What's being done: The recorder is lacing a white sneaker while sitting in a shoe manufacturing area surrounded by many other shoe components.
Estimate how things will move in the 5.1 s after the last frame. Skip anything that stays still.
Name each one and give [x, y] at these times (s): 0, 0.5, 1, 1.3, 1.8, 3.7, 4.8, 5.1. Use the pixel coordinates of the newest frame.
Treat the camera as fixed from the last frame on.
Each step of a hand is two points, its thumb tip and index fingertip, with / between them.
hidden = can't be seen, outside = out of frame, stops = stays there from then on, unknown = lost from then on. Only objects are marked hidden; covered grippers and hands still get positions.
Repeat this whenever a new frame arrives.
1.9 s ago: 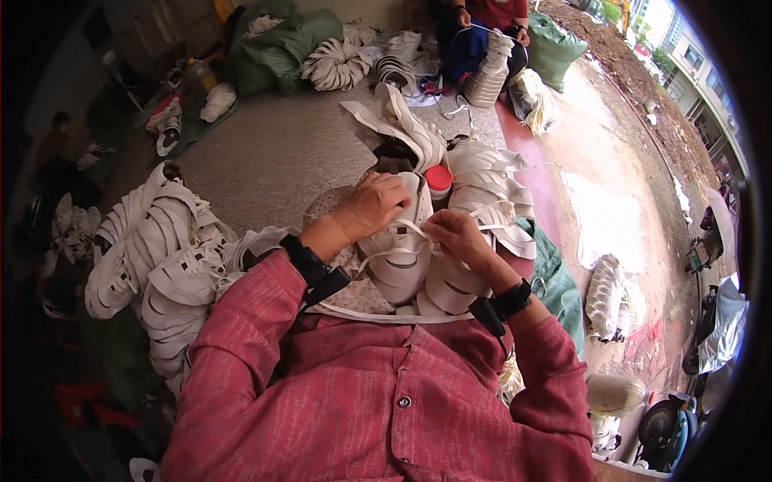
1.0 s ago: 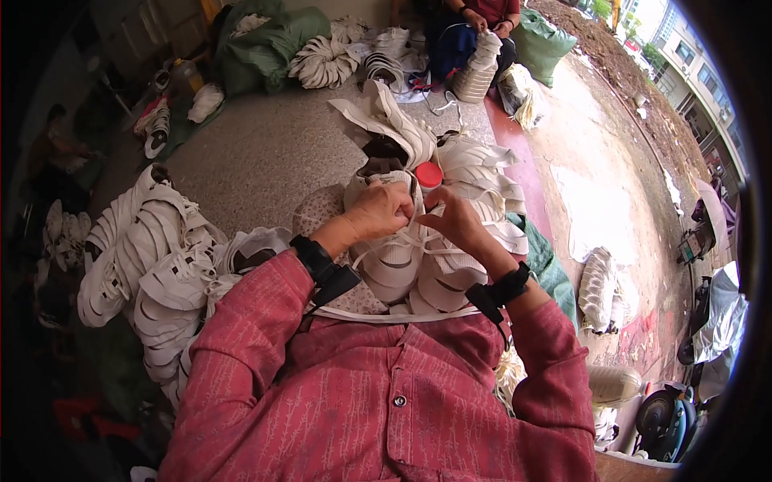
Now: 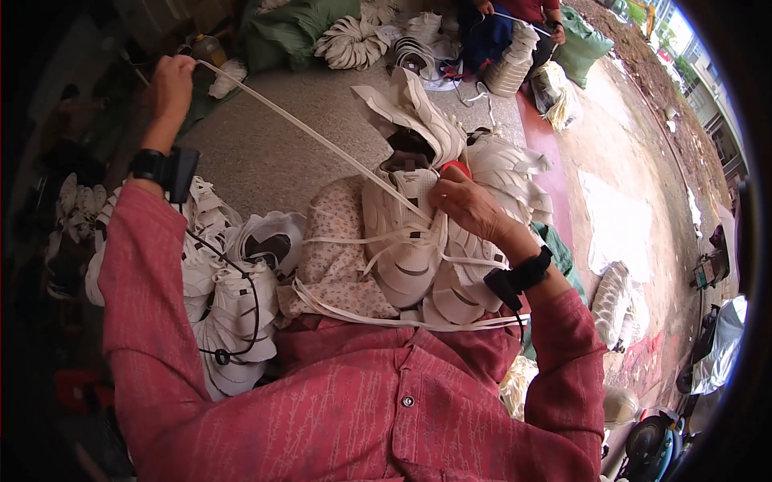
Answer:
white shoelace: [326, 145] [404, 234] [398, 228] [413, 232] [373, 221] [403, 221] [404, 225] [401, 228]
left hand: [196, 64]/[196, 59] [377, 237]/[371, 223] [374, 225]/[369, 230] [397, 241]/[390, 237] [309, 223]/[315, 244] [384, 218]/[382, 223] [392, 220]/[397, 198] [395, 228]/[389, 208]
right hand: [442, 204]/[440, 201] [445, 235]/[441, 224] [428, 208]/[433, 198] [422, 185]/[426, 188] [435, 175]/[430, 177] [415, 234]/[420, 229] [417, 213]/[414, 205] [408, 224]/[404, 216]

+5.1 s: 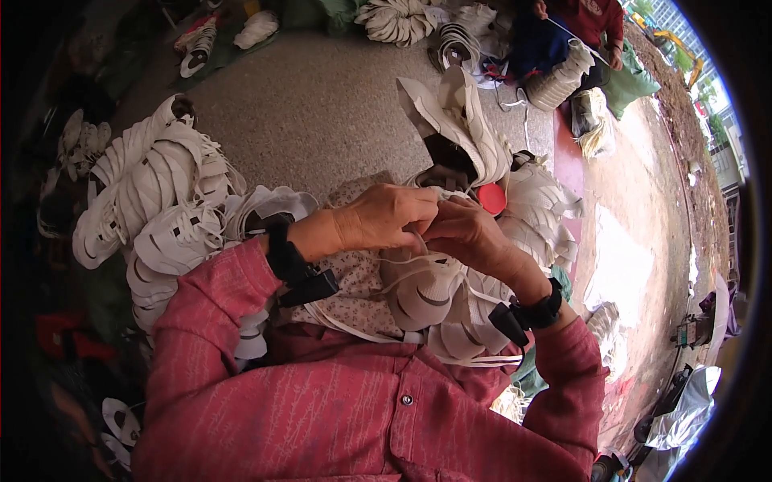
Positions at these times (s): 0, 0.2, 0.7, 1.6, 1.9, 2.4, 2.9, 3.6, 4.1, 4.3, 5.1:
white shoelace: [425, 251] [432, 251] [465, 224] [495, 220] [514, 233] [537, 229] [447, 237] [461, 245] stops
white sneaker upper: [425, 257] [427, 258] [436, 258] [436, 260] [440, 260] [434, 248] [434, 248] [431, 257] stops
left hand: [417, 248]/[415, 227] [421, 249]/[415, 231] [423, 258]/[423, 247] [422, 259]/[414, 251] [426, 271]/[428, 247] [476, 271]/[493, 255] [227, 156]/[246, 158] [462, 231]/[465, 225] [461, 243]/[462, 237] [461, 240]/[464, 234] [458, 242]/[456, 237]
right hand: [432, 247]/[431, 239] [449, 222]/[445, 218] [569, 146]/[560, 142] [623, 187]/[618, 172] [682, 223]/[682, 212] [689, 219]/[687, 201] [636, 229]/[631, 218] [483, 249]/[479, 248] [482, 254]/[477, 258] [479, 248]/[475, 254] [468, 247]/[474, 229]

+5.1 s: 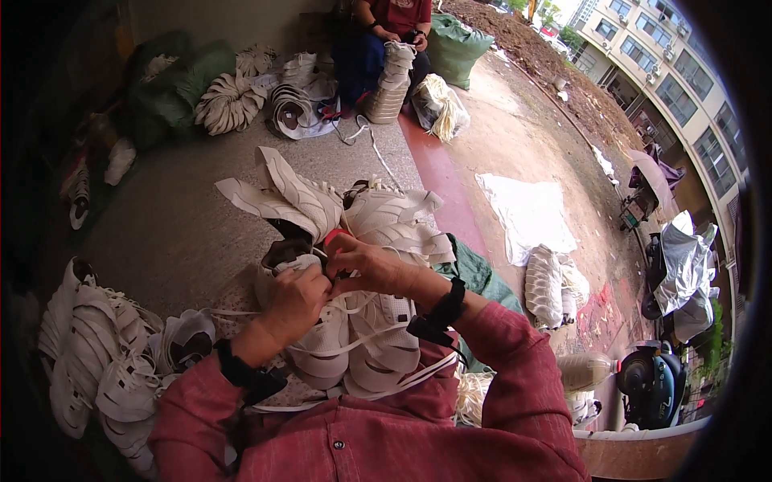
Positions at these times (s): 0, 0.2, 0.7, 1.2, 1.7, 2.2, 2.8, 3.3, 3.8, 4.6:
white shoelace: [332, 301] [320, 300] [285, 309] [322, 290] [311, 306] [300, 313] [231, 295] [234, 315] [305, 306] [328, 293]
left hand: [328, 294]/[324, 292] [271, 251]/[268, 252] [223, 312]/[221, 312] [304, 300]/[303, 279] [305, 267]/[303, 262] [295, 332]/[278, 316] [74, 286]/[82, 270] [75, 309]/[82, 289] [286, 310]/[282, 310] [303, 297]/[290, 305]
right hand: [336, 296]/[335, 278] [337, 284]/[340, 273] [345, 273]/[340, 267] [349, 287]/[348, 282] [345, 296]/[326, 266] [324, 275]/[322, 268] [337, 294]/[329, 284] [319, 271]/[313, 254] [323, 285]/[313, 274] [387, 272]/[382, 268]

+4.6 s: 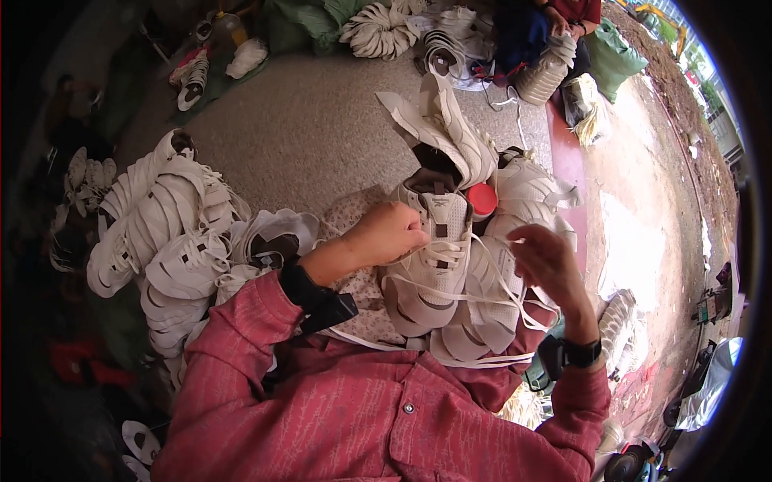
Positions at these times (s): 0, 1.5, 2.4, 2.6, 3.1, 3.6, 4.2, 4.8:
white shoelace: [452, 243] [413, 249] [442, 245] [448, 242] [509, 211] [420, 261] [418, 272] [430, 239]
left hand: [425, 237]/[407, 240] [406, 249]/[402, 231] [419, 256]/[412, 245] [412, 262]/[406, 254] [437, 249]/[443, 217] [278, 115]/[309, 174] [116, 174]/[127, 165] [393, 193]/[396, 210]
right hand: [518, 246]/[512, 240] [432, 224]/[430, 222] [487, 168]/[476, 179] [569, 150]/[562, 147] [688, 184]/[685, 172] [562, 207]/[541, 206] [648, 260]/[641, 268] [620, 238]/[614, 224]

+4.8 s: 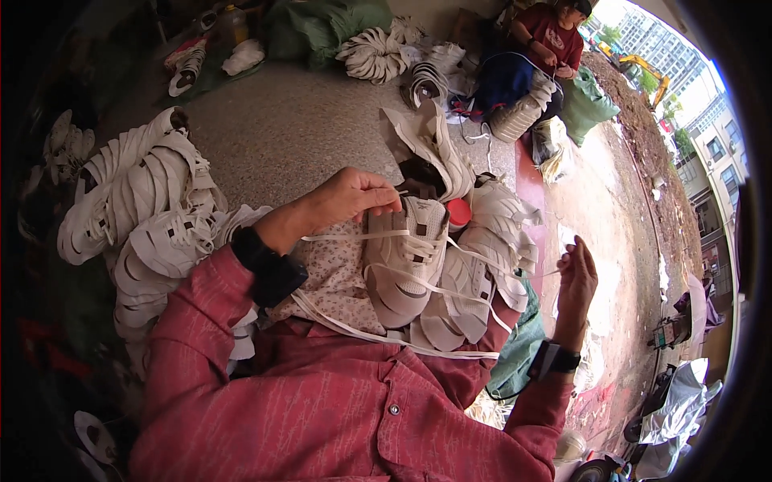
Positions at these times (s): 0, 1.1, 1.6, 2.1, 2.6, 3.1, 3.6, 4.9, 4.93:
white shoelace: [416, 239] [412, 242] [411, 242] [408, 239] [366, 210] [402, 231] [414, 244] stops
left hand: [394, 192]/[393, 208] [427, 204]/[425, 216] [430, 200]/[430, 210] [420, 184]/[429, 188] [241, 115]/[243, 142] [377, 208]/[382, 202] [403, 229]/[408, 228] [414, 235]/[412, 231] [413, 235]/[413, 230]
right hand: [579, 250]/[574, 239] [433, 235]/[431, 231] [429, 229]/[429, 218] [420, 196]/[415, 195] [487, 173]/[477, 161] [430, 211]/[437, 199] [427, 221]/[427, 213] [434, 217]/[426, 211] [434, 218]/[426, 211]

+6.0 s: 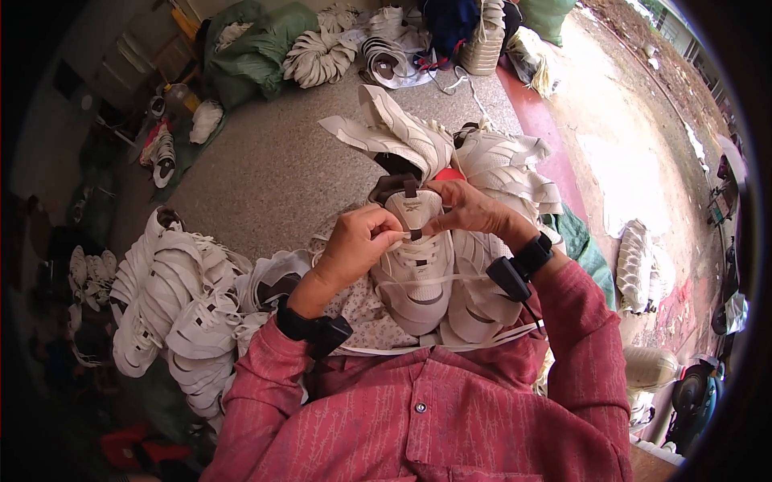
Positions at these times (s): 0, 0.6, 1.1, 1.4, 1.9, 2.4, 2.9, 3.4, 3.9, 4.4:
white shoelace: [410, 247] [411, 245] [415, 241] [413, 236] [451, 220] [442, 216] [411, 235] [426, 234] [428, 237] [422, 231]
left hand: [400, 238]/[397, 234] [404, 233]/[398, 229] [400, 237]/[396, 232] [395, 241]/[392, 238] [384, 242]/[373, 216] [342, 247]/[336, 256] [413, 214]/[417, 207] [423, 224]/[424, 218] [428, 226]/[425, 220] [403, 184]/[397, 182]
right hand: [427, 233]/[406, 206] [426, 235]/[405, 205] [425, 233]/[427, 227] [468, 193]/[463, 197] [642, 175]/[646, 185] [612, 173]/[606, 165] [438, 191]/[435, 194] [449, 230]/[448, 230] [440, 219]/[442, 203] [440, 206]/[449, 209]

